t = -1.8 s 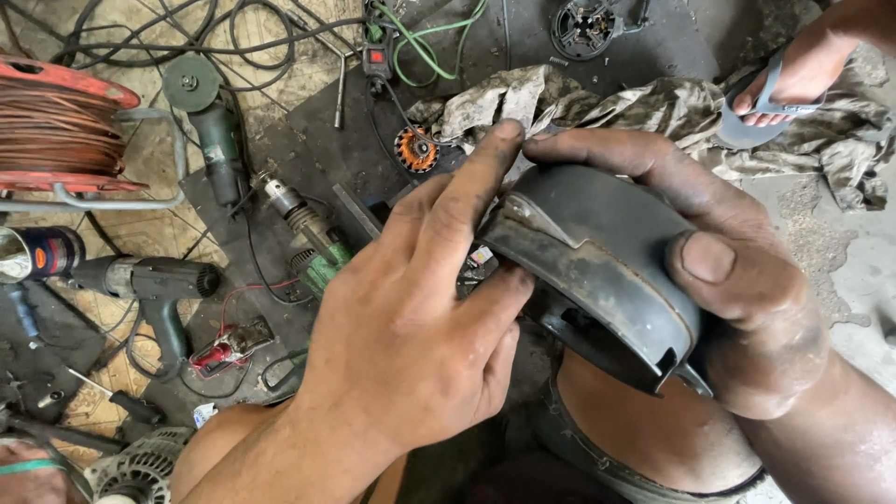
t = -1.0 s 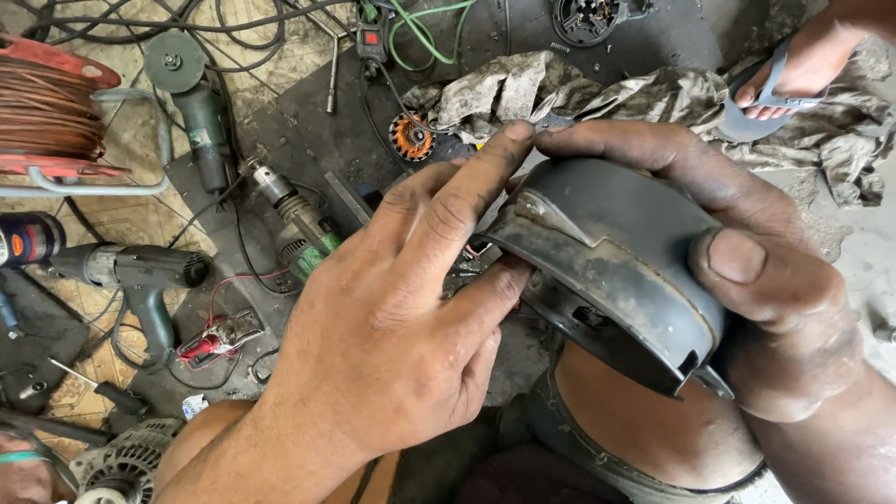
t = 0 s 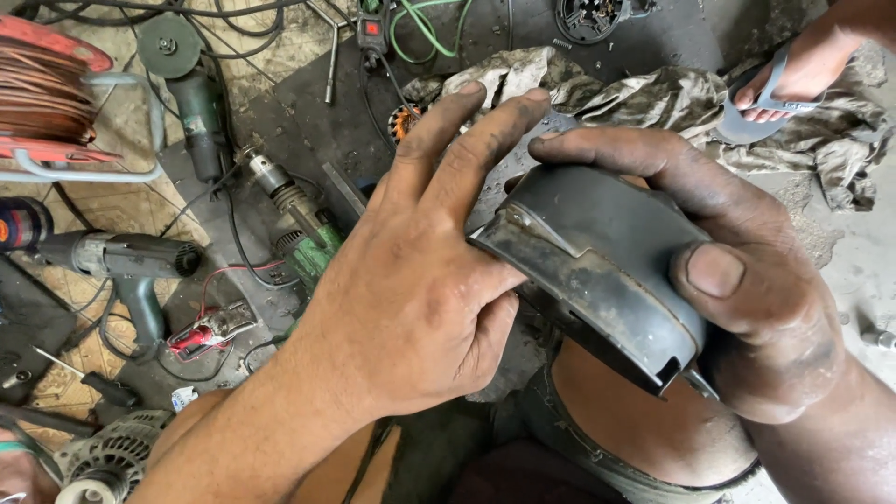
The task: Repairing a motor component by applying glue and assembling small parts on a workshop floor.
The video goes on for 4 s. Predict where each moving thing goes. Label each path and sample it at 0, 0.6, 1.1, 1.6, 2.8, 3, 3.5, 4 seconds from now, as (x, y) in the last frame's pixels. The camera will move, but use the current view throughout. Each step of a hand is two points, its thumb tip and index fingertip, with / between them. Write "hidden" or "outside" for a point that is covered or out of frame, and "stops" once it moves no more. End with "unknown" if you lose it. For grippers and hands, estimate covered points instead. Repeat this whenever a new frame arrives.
black round motor housing: (595, 273) (602, 272) (610, 282) (610, 280) (657, 248) (654, 249) (653, 246) (693, 223)
left hand: (505, 268)/(559, 242) (519, 266)/(542, 239) (536, 273)/(541, 239) (507, 298)/(506, 302) (623, 297)/(650, 279) (639, 274)/(687, 255) (597, 302)/(755, 289) (608, 248)/(719, 246)
right hand: (696, 263)/(563, 153) (697, 273)/(563, 154) (701, 273)/(567, 157) (714, 278)/(572, 158) (875, 287)/(636, 107) (862, 280)/(633, 110) (865, 274)/(626, 111) (599, 284)/(560, 190)

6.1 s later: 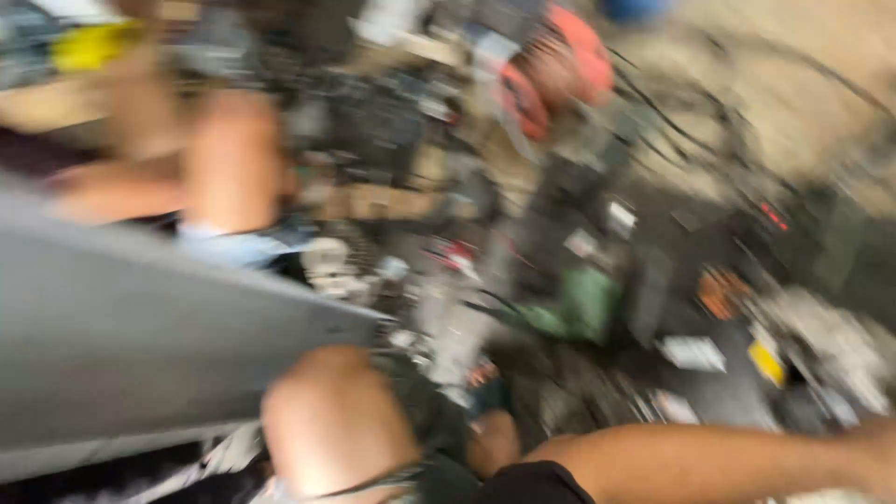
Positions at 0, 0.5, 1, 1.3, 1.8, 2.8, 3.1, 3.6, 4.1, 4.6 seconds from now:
dirty rag: (819, 343) (882, 475) (843, 470) (834, 468) (818, 488) outside outside outside outside outside
small metal part with ring: hidden (596, 383) (596, 383) (596, 383) (596, 383) (630, 412) (801, 494) outside (753, 483) (732, 397)
left hand: outside outside outside outside outside (618, 453)/(634, 419) outside outside outside/(744, 500) (738, 432)/(734, 428)

